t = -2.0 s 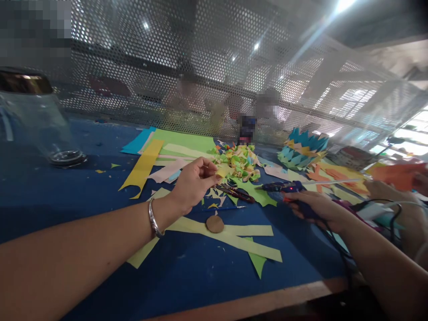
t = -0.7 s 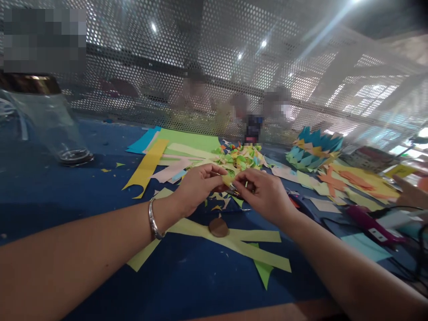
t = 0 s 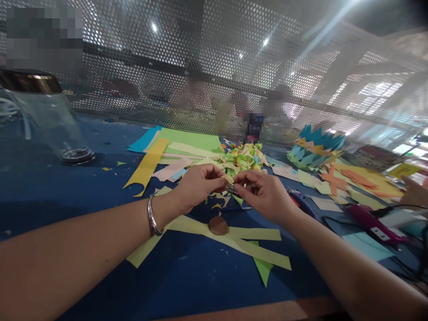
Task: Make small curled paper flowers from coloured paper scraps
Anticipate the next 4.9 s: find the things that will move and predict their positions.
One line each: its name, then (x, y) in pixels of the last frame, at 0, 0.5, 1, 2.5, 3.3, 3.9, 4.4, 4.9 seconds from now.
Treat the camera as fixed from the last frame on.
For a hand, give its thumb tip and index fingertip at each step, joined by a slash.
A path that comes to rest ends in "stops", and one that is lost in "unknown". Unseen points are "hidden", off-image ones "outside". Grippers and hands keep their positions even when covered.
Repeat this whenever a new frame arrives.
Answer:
left hand: (231, 182)/(226, 181) (231, 182)/(229, 183) (224, 172)/(221, 171) (234, 176)/(231, 177) stops

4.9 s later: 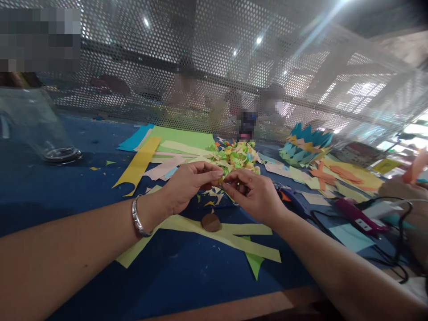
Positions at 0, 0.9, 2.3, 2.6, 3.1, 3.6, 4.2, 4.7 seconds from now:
left hand: (225, 173)/(222, 175) (229, 180)/(227, 174) (230, 189)/(229, 171) (229, 189)/(227, 167) (226, 185)/(225, 169) (228, 180)/(225, 177) (226, 177)/(224, 176) (227, 174)/(222, 174)
right hand: (225, 187)/(226, 185) (226, 187)/(224, 185) (228, 186)/(229, 187) (229, 184)/(230, 186) (231, 185)/(231, 186) (230, 185)/(230, 186) (233, 184)/(233, 180) (236, 181)/(234, 181)

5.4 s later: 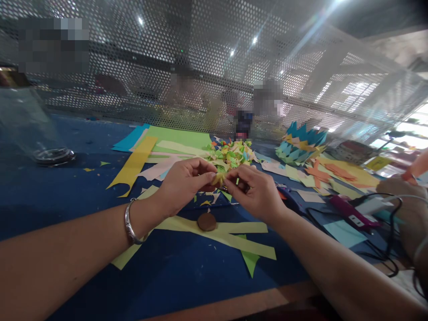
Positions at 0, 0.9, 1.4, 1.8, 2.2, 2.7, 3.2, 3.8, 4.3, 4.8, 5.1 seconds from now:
blue hot glue gun: (286, 193) (286, 193) (286, 193) (286, 192) (311, 187) (307, 188) (288, 206) (272, 211) (272, 212) (274, 210) (278, 207)
small yellow paper flower piece: (219, 179) (212, 175) (214, 180) (218, 182) (221, 185) (223, 190) (224, 195) (224, 201) (225, 202) stops
left hand: (222, 174)/(217, 173) (211, 171)/(207, 158) (212, 173)/(210, 161) (216, 180)/(212, 165) (219, 182)/(213, 170) (220, 189)/(217, 189) (222, 193)/(219, 195) (223, 198)/(222, 199) (225, 198)/(222, 200) stops
right hand: (228, 181)/(229, 185) (240, 181)/(240, 180) (289, 198)/(293, 198) (295, 199)/(295, 202) (321, 195)/(318, 203) (322, 208)/(305, 203) (275, 217)/(286, 245) (259, 225)/(274, 244) (258, 226)/(276, 244) (260, 226)/(280, 246) (264, 222)/(282, 247)

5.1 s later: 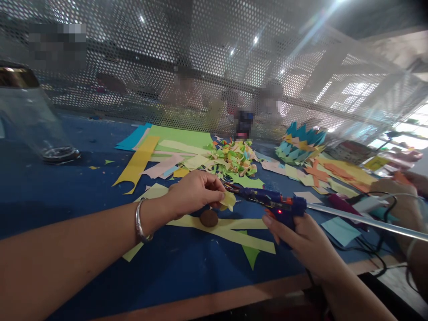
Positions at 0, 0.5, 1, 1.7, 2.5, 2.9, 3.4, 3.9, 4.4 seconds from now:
blue hot glue gun: (277, 203) (295, 183) (290, 186) (284, 190) stops
small yellow paper flower piece: (228, 201) (221, 186) (224, 185) (224, 179) (221, 178) (217, 177) (205, 185) (201, 183) (201, 183)
left hand: (227, 197)/(226, 198) (221, 180)/(220, 182) (221, 179)/(219, 181) (220, 176)/(218, 179) (221, 175)/(216, 183) (212, 167)/(210, 166) (197, 156)/(203, 158) (199, 158)/(202, 159) (179, 160)/(185, 165)
right hand: (264, 217)/(281, 241) (286, 188)/(290, 197) unknown

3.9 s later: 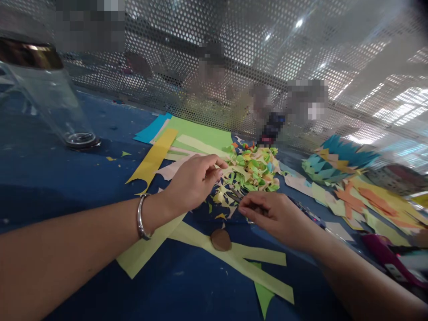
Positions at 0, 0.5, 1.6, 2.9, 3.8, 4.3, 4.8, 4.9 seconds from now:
dark-handled scissors: (239, 199) (239, 199) (245, 203) (252, 190) (249, 194) (243, 200) stops
wide pale yellow paper rectangle: (148, 245) (148, 245) (145, 232) (180, 186) (192, 217) (198, 225) (201, 226) (201, 226)
left hand: (222, 170)/(224, 170) (199, 168)/(204, 172) (184, 185)/(185, 172) (198, 172)/(198, 170) (220, 190)/(215, 190) (228, 203)/(224, 204) stops
right hand: (242, 210)/(243, 216) (259, 193)/(263, 201) (246, 205)/(245, 205) (262, 202)/(264, 204) (252, 196)/(249, 204) (248, 211)/(247, 211) (248, 213)/(248, 215) (248, 212)/(248, 215)

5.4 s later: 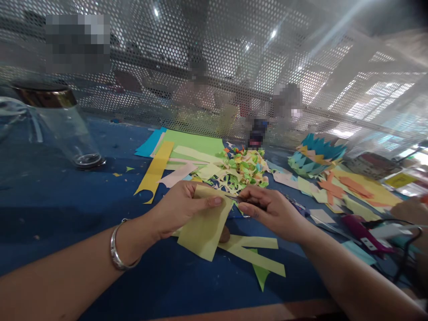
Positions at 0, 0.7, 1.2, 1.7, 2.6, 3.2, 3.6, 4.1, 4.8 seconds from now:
wide pale yellow paper rectangle: (205, 224) (205, 224) (205, 225) (203, 229) (204, 232) (204, 237) (205, 239) (206, 239) (208, 239)
left hand: (226, 200)/(223, 204) (226, 200)/(223, 204) (227, 200)/(223, 205) (226, 202)/(221, 207) (229, 202)/(224, 210) (229, 205)/(225, 214) (230, 206)/(227, 216) (233, 207)/(229, 215) (233, 208)/(230, 215)

